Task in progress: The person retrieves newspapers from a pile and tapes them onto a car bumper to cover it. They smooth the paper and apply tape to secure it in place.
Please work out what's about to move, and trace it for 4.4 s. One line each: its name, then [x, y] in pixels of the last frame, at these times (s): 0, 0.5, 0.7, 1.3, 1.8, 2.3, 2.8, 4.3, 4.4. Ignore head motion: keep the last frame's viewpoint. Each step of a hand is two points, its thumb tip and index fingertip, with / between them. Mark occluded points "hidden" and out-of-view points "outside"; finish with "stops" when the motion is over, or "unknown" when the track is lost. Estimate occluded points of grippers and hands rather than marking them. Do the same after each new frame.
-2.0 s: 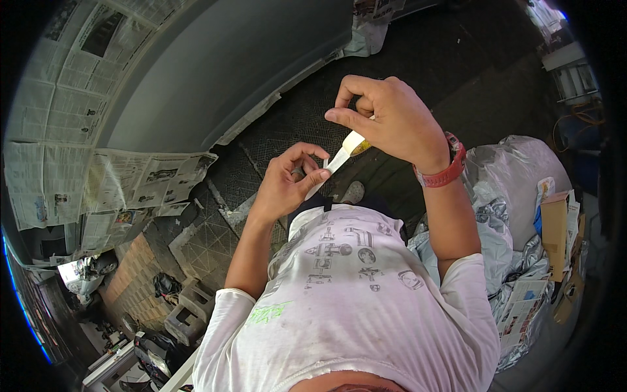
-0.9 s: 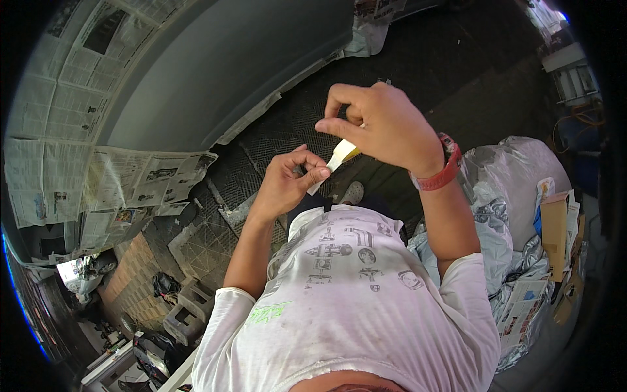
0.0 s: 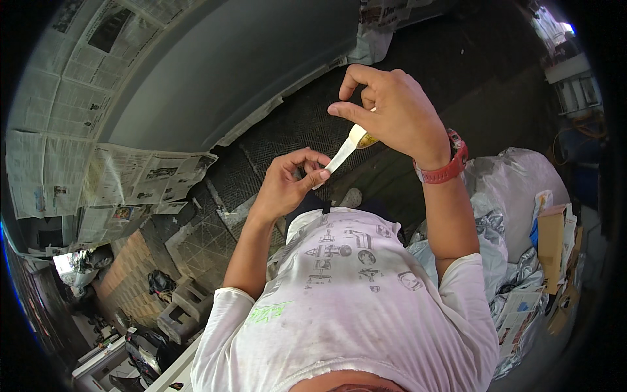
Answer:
roll of masking tape: [362, 135] [341, 107] [330, 74] [288, 33] [269, 22] [259, 26] [248, 30] stops
left hand: [330, 174]/[330, 166] [321, 139]/[319, 136] [311, 114]/[310, 110] [279, 73]/[280, 73] [268, 62]/[270, 63] [263, 62]/[265, 63] [252, 63]/[255, 66] [252, 74]/[255, 74] [252, 73]/[254, 72]
right hand: [335, 108]/[355, 103] [311, 78]/[330, 75] [296, 50]/[316, 48] [255, 22]/[272, 16] [236, 16]/[250, 10] [225, 24]/[238, 16] [214, 29]/[229, 19] stops

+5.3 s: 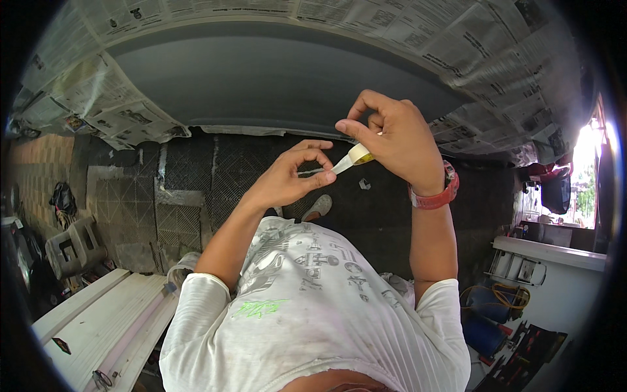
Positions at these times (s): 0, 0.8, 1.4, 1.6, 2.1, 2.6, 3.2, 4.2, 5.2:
roll of masking tape: [362, 154] [361, 156] [363, 152] [377, 144] [368, 148] [374, 147] [370, 150] [378, 144] [364, 147]
right hand: [342, 126]/[360, 127] [345, 126]/[363, 128] [347, 123]/[365, 124] [356, 115]/[374, 114] [349, 119]/[368, 118] [351, 115]/[371, 114] [350, 120]/[367, 118] [357, 110]/[376, 108] [345, 117]/[362, 113]

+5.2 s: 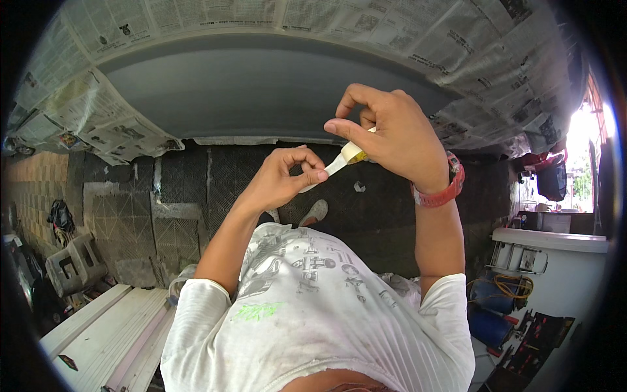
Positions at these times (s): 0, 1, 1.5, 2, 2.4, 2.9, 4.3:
roll of masking tape: [355, 152] [361, 144] [349, 149] [369, 146] [356, 150] [406, 153] [473, 182]
left hand: [327, 179]/[325, 172] [321, 176]/[320, 174] [320, 170]/[319, 164] [329, 170]/[329, 162] [332, 162]/[326, 158] [377, 167]/[372, 162] [450, 193]/[447, 190]
right hand: [334, 125]/[351, 119] [338, 114]/[357, 104] [331, 120]/[349, 110] [353, 123]/[369, 107] [348, 128]/[365, 117] [412, 132]/[424, 122] [481, 168]/[484, 160]

